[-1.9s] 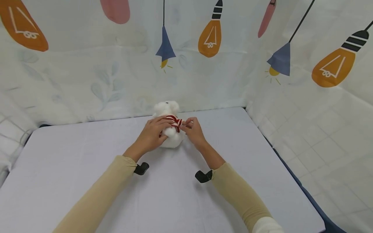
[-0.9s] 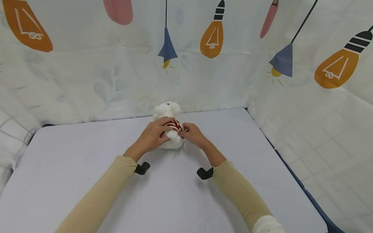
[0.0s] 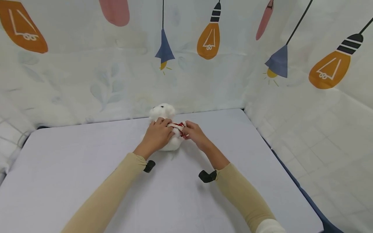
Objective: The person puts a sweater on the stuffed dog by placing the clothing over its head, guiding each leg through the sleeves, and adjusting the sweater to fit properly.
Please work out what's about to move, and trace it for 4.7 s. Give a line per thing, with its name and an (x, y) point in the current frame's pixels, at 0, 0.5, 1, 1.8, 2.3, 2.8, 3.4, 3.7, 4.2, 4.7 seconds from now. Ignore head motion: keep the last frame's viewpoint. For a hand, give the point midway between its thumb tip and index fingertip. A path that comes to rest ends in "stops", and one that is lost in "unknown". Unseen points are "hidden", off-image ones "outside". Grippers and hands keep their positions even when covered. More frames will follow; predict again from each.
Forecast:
white stuffed dog: (166, 127) (167, 135) (165, 135) (169, 138) (172, 139) (174, 139) stops
red and white striped sweater: (176, 127) (173, 129) (165, 131) (169, 133) (171, 136) (170, 136) (170, 138) (169, 138) (176, 136) (173, 136)
left hand: (166, 133) (163, 133) (159, 131) (159, 136) (154, 142) (167, 136) (156, 138) (158, 137) (168, 139) (156, 132)
right hand: (175, 131) (174, 131) (164, 134) (166, 138) (170, 133) (170, 137) (172, 133) (172, 133) (176, 133) (176, 133)

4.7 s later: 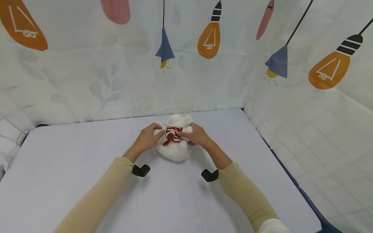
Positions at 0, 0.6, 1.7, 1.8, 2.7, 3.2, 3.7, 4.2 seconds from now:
white stuffed dog: (175, 137) (171, 123) (170, 120) (169, 120) (167, 120) stops
red and white striped sweater: (173, 135) (171, 128) (171, 132) (170, 133) (165, 129) stops
left hand: (156, 131) (155, 129) (155, 130) (154, 130) (153, 121) (153, 124) stops
right hand: (176, 132) (176, 129) (172, 128) (172, 128) (167, 130) (166, 129) (168, 129) (164, 130)

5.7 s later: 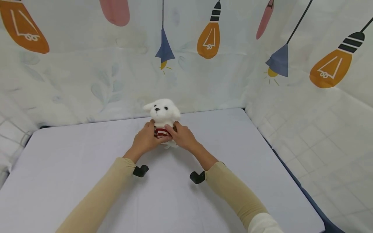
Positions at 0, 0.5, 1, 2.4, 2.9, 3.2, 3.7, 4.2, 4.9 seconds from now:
white stuffed dog: (164, 123) (152, 128) (144, 126) (154, 126) (155, 129) (155, 132) (154, 134) (155, 127) (157, 132)
red and white striped sweater: (163, 132) (155, 134) (146, 132) (154, 131) (155, 135) (155, 138) (154, 144) (155, 135) (156, 140)
left hand: (156, 129) (146, 130) (124, 130) (141, 140) (141, 144) (141, 148) (139, 155) (139, 147) (149, 150)
right hand: (162, 130) (152, 137) (154, 135) (155, 138) (155, 144) (156, 147) (157, 154) (158, 146) (154, 149)

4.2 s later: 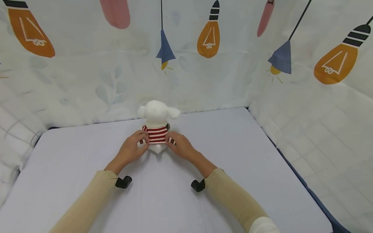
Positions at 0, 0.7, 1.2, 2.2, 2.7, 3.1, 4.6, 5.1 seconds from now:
left hand: (141, 146) (150, 149) (143, 150) (138, 138) (143, 130) (142, 125) (146, 127) (147, 128)
right hand: (159, 145) (155, 148) (157, 149) (159, 138) (153, 128) (154, 126) (156, 127) (155, 124)

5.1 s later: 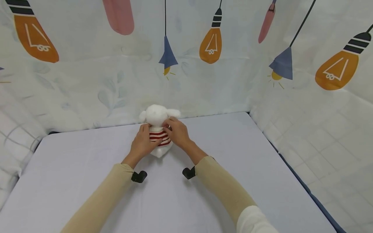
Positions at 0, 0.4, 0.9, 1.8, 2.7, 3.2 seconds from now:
white stuffed dog: (158, 130) (158, 131) (157, 130) (155, 128) (171, 127) (179, 126)
red and white striped sweater: (159, 137) (159, 138) (158, 137) (157, 136) (174, 135) (182, 134)
left hand: (149, 133) (149, 134) (145, 133) (144, 136) (153, 142) (148, 143)
right hand: (157, 128) (160, 127) (157, 132) (159, 133) (170, 131) (178, 129)

